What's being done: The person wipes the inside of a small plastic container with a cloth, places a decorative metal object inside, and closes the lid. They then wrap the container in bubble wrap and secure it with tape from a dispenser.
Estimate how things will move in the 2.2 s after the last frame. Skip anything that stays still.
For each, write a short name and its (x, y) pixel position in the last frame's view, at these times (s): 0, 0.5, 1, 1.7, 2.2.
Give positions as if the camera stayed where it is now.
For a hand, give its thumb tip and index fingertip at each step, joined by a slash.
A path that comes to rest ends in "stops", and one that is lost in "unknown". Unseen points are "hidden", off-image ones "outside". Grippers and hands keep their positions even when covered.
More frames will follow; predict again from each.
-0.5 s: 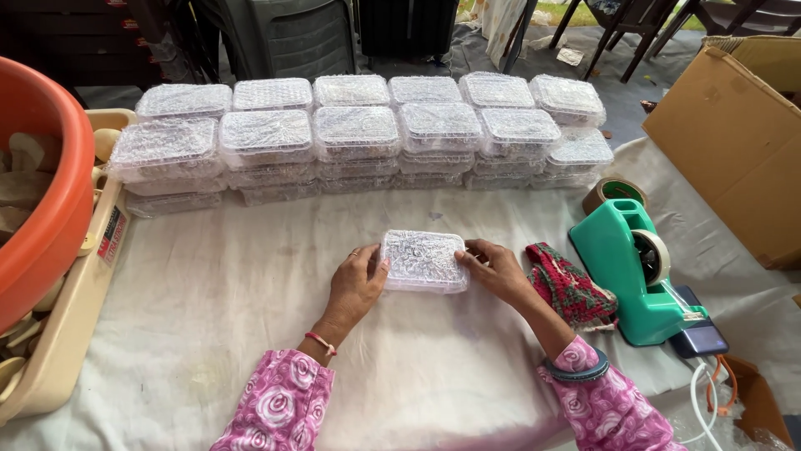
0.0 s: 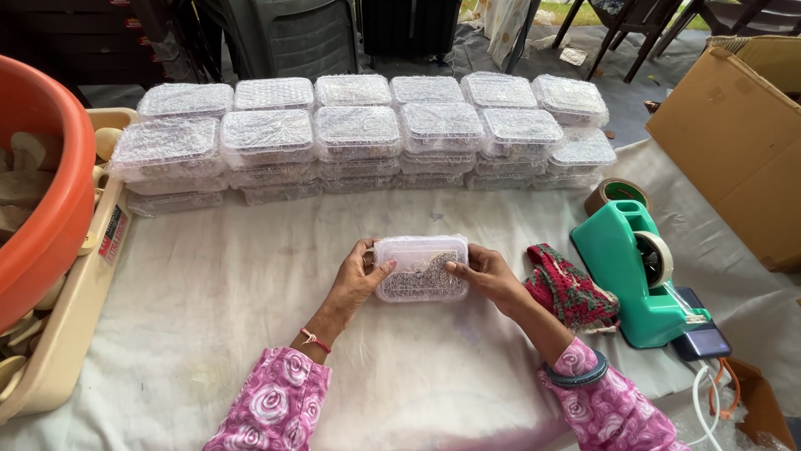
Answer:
bubble-wrapped clear plastic container with metal ornament: (422, 269) (424, 270) (426, 262) (425, 264) (408, 252)
left hand: (394, 262)/(386, 244) (398, 264)/(396, 247) (394, 256)/(390, 241) (393, 260)/(395, 254) (378, 252)/(377, 245)

